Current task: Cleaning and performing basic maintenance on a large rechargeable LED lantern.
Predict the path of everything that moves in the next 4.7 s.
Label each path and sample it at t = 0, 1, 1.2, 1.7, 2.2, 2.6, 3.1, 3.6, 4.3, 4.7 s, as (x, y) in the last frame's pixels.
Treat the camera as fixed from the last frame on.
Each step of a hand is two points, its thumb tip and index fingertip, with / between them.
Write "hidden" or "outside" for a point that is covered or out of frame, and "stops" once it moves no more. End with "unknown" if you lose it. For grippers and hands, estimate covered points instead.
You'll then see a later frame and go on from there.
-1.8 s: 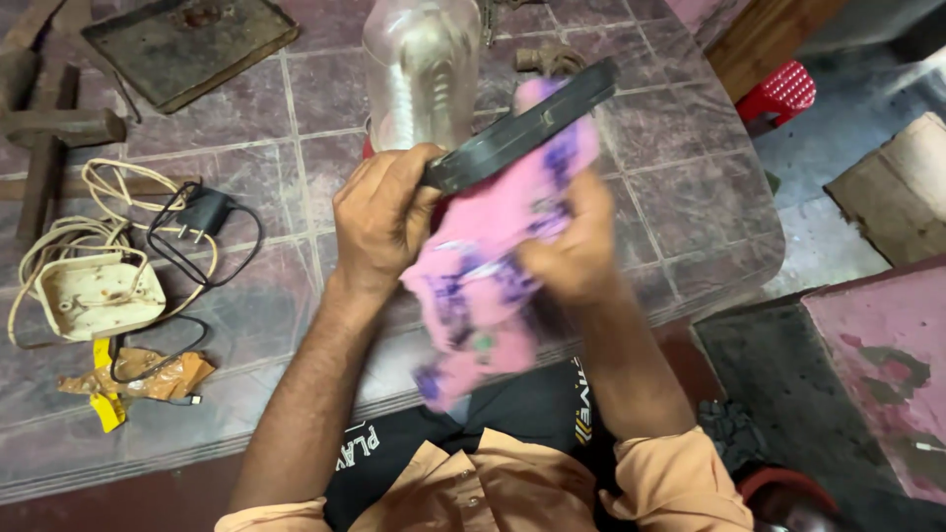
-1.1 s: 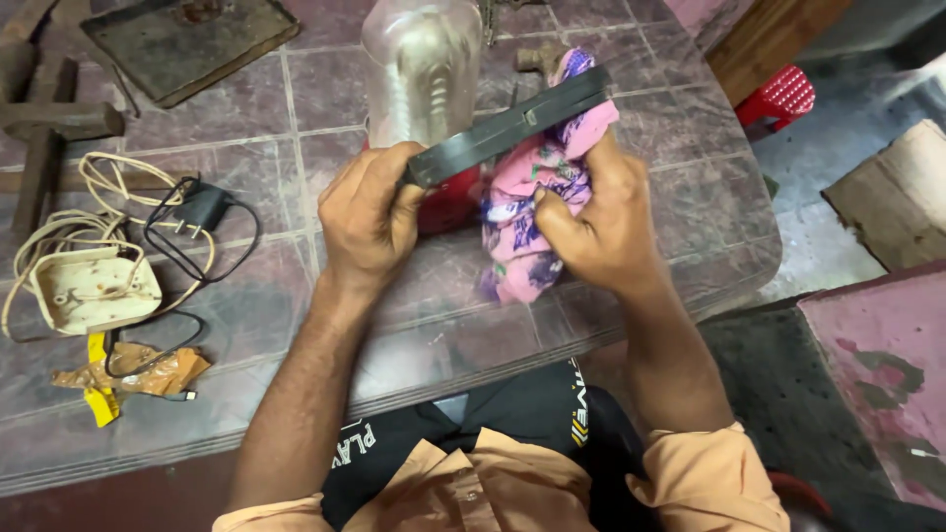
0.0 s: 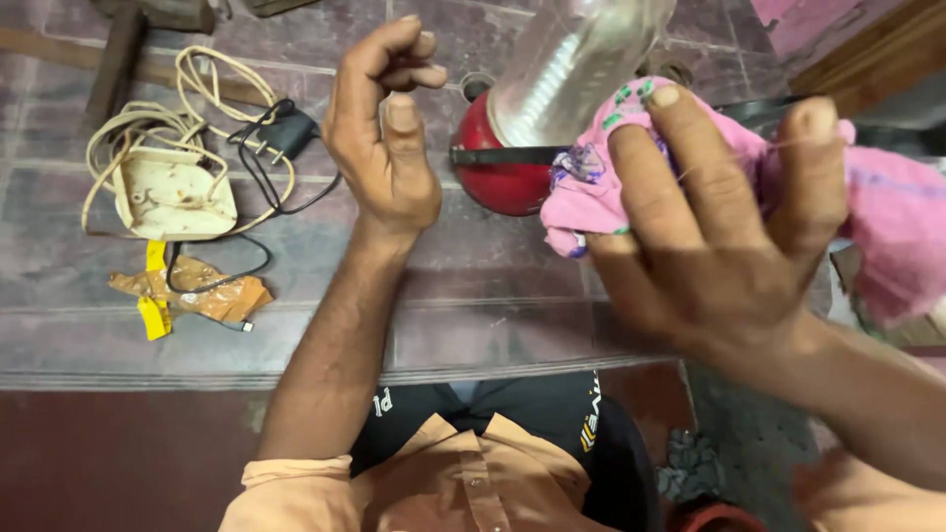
red LED lantern with clear cover and black handle: (544, 92) (544, 92) (544, 92) (591, 101) (533, 126) (528, 126) (524, 125) (512, 114) (536, 104) (536, 104)
pink and purple floral cloth: (709, 163) (487, 229) (422, 204) (547, 107) (456, 110) (446, 116) (432, 127) (402, 133) (498, 278) (507, 239)
left hand: (400, 105)/(405, 24) (488, 259)/(475, 198) (413, 217)/(406, 184) (546, 173)/(528, 86) (493, 118)/(445, 63) (474, 128)/(433, 103) (447, 132)/(423, 103) (392, 164)/(390, 155) (481, 279)/(488, 244) (389, 163)/(389, 149)
right hand: (582, 203)/(607, 171) (466, 287)/(475, 230) (534, 275)/(541, 220) (696, 137)/(727, 63) (587, 128)/(634, 64) (590, 142)/(638, 87) (586, 155)/(639, 103) (581, 151)/(635, 108) (516, 313)/(547, 224) (534, 276)/(538, 213)

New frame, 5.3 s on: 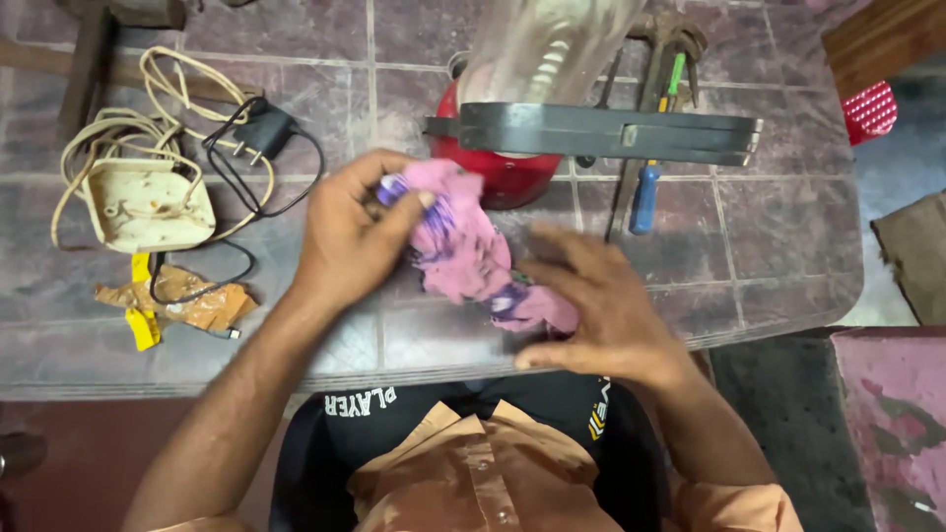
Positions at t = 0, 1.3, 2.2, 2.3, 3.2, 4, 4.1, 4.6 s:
pink and purple floral cloth: (466, 244) (455, 121) (411, 142) (411, 155) (503, 232) (544, 165) (537, 165) (528, 167)
left hand: (426, 195)/(429, 177) (449, 112)/(450, 103) (404, 101)/(408, 71) (405, 111)/(430, 51) (494, 207)/(485, 188) (550, 175)/(556, 148) (550, 175)/(554, 151) (536, 193)/(544, 161)
right hand: (518, 348)/(528, 254) (460, 180)/(468, 126) (448, 208)/(430, 159) (445, 187)/(437, 153) (500, 290)/(525, 261) (547, 78)/(551, 72) (541, 85)/(547, 77) (537, 72)/(540, 64)

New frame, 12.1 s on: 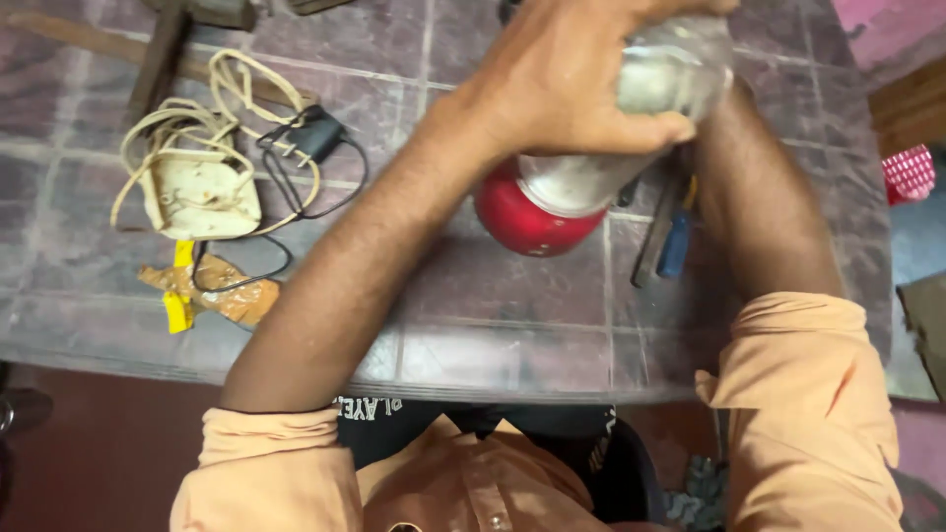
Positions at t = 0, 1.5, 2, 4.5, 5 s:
red LED lantern with clear cover and black handle: (584, 170) (612, 155) (612, 155) hidden hidden
pink and purple floral cloth: hidden (670, 258) (492, 100) (651, 212) (530, 209)
left hand: (673, 127)/(707, 3) (602, 286)/(559, 172) (477, 148)/(476, 70) (659, 259)/(658, 243) (548, 236)/(547, 208)
right hand: (561, 51)/(548, 23) (673, 269)/(691, 225) (686, 190)/(847, 108) unknown

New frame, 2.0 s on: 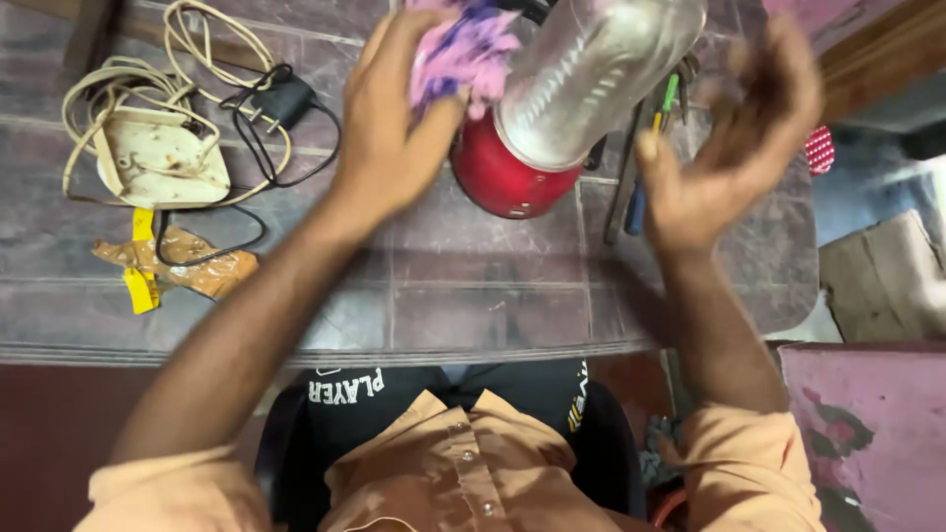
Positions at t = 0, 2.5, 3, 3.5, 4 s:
red LED lantern with clear cover and black handle: (565, 100) hidden hidden hidden (565, 126)
pink and purple floral cloth: (463, 56) (610, 173) (499, 171) (528, 161) (493, 143)
left hand: (449, 105)/(447, 25) (617, 216)/(616, 202) (516, 197)/(515, 169) (530, 206)/(541, 185) (499, 191)/(489, 133)

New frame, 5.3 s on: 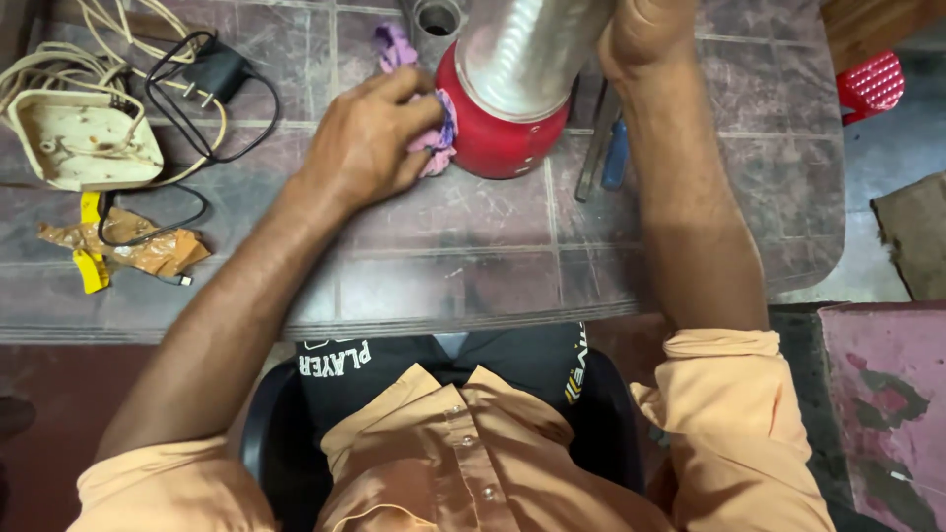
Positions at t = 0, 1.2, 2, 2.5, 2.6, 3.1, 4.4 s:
red LED lantern with clear cover and black handle: (517, 66) (545, 70) (545, 70) (506, 68) (452, 51) (350, 57) (342, 48)
pink and purple floral cloth: (429, 118) (460, 210) (598, 131) (634, 137) (637, 138) (501, 62) (508, 119)
left hand: (432, 141)/(436, 116) (456, 231)/(451, 178) (545, 112)/(476, 18) (534, 94)/outside (486, 98)/(402, 2) (356, 94)/(352, 31) (334, 88)/(358, 35)
right hand: (647, 110)/(653, 67) (666, 65)/outside (578, 165)/(612, 119) (610, 167)/(628, 134) (626, 174)/(645, 138) (509, 153)/(508, 82) (489, 186)/(497, 141)

